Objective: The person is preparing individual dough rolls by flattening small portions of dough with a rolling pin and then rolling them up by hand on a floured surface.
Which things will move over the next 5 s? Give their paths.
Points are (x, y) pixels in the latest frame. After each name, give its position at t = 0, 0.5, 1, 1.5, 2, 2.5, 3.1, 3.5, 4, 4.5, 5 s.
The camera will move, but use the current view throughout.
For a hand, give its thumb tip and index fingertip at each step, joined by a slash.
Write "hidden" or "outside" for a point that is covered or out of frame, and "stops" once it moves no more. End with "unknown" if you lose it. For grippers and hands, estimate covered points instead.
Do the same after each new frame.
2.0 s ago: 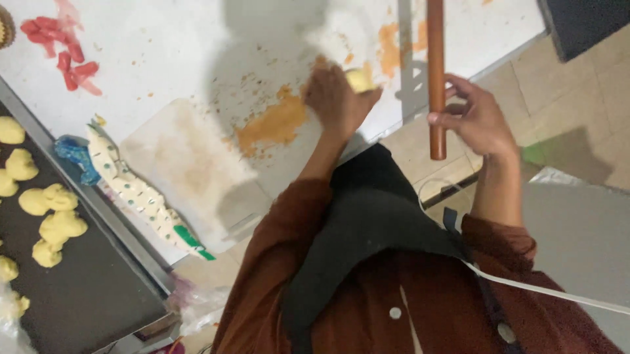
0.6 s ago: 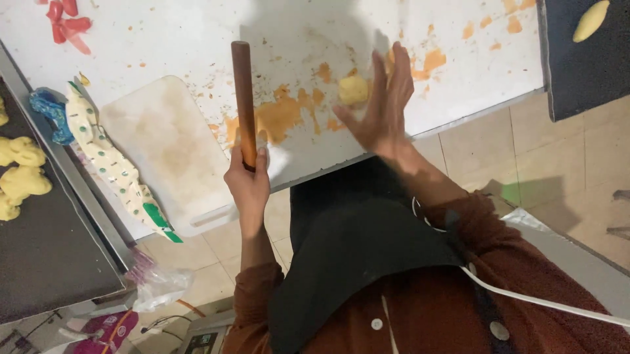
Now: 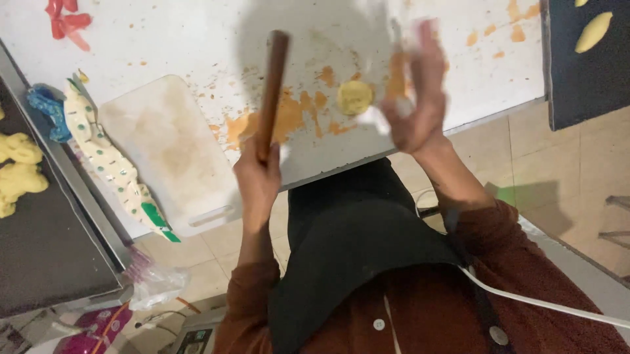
wooden rolling pin: (271, 100) (371, 79) (370, 43) (370, 50) (368, 24) (303, 20) stops
yellow dough piece: (354, 97) (354, 97) (354, 97) (354, 97) (354, 82) (357, 90) (372, 91) (362, 80) (365, 98) (366, 101) (364, 104)
left hand: (278, 142)/(271, 138) (344, 107)/(338, 93) (332, 59)/(314, 55) (339, 51)/(319, 43) (329, 36)/(314, 37) (336, 76)/(349, 47) (364, 90)/(371, 87) (363, 106)/(361, 101) (351, 123)/(365, 116) (355, 148)/(360, 135) (372, 153)/(377, 130)
right hand: (379, 104)/(407, 48) (414, 60)/(414, 58) (372, 51)/(396, 44) (382, 37)/(409, 28) (357, 81)/(368, 49) (364, 76)/(366, 77) (383, 88)/(379, 83) (376, 93)/(380, 97) (392, 115)/(385, 115) (399, 141)/(385, 127) (372, 158)/(365, 136)

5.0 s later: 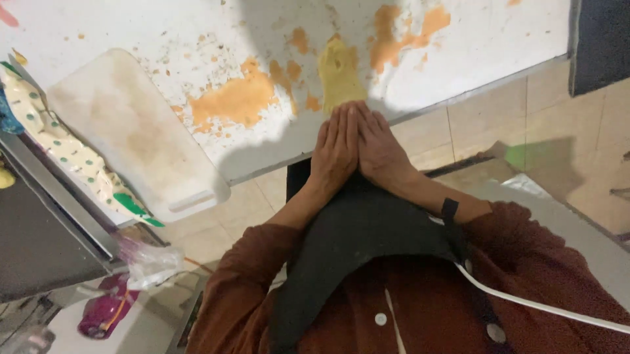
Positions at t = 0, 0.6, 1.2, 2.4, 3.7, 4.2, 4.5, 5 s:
yellow dough piece: (341, 79) (340, 77) (345, 75) (344, 86) (343, 85) (344, 87) (344, 86) (345, 92)
left hand: (352, 136)/(356, 110) (343, 131)/(348, 111) (339, 59)/(328, 52) (330, 86)/(325, 76) (342, 117)/(349, 96) (344, 117)/(351, 99) (341, 113)/(347, 95) (339, 129)/(350, 109)
right hand: (352, 141)/(344, 116) (355, 136)/(356, 131) (335, 63)/(341, 43) (359, 79)/(359, 73) (352, 108)/(349, 90) (354, 118)/(348, 97) (352, 115)/(353, 96) (353, 128)/(349, 105)

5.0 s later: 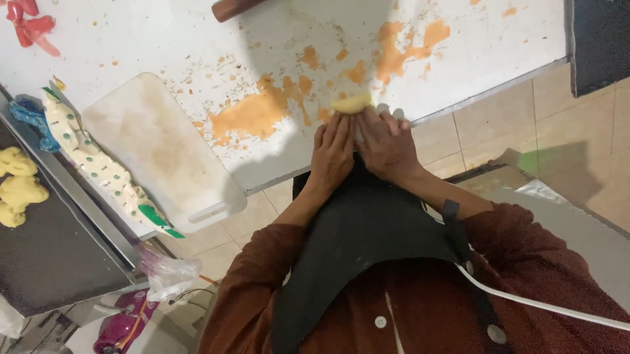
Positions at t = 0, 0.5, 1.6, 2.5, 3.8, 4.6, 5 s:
yellow dough piece: (351, 102) (354, 108) (358, 123) (350, 115) (611, 41) (619, 48) (619, 48)
left hand: (347, 138)/(357, 118) (342, 137)/(352, 123) (352, 135)/(355, 112) (338, 119)/(335, 89) (416, 102)/(403, 78) (354, 205)/(341, 187) (331, 236)/(318, 222)
right hand: (360, 135)/(355, 114) (370, 132)/(370, 121) (356, 124)/(361, 109) (349, 121)/(352, 114) (611, 43)/(628, 36) (611, 78)/outside (599, 80)/(601, 85)

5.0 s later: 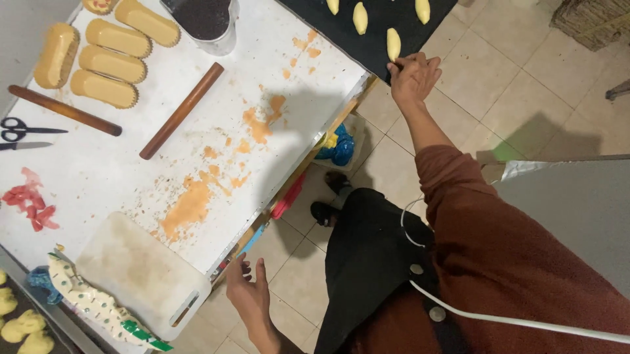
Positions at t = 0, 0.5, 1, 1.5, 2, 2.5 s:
yellow dough piece: (393, 44) (389, 42) (397, 32) (397, 27) stops
left hand: (259, 261)/(245, 255) (290, 182)/(276, 172) (394, 29)/(386, 27) (402, 23)/(385, 13) (403, 22)/(381, 5) (352, 31)/(343, 41)
right hand: (391, 63)/(396, 64) (398, 29)/(402, 11) (416, 26)/outside (412, 53)/(410, 17) (417, 31)/outside outside

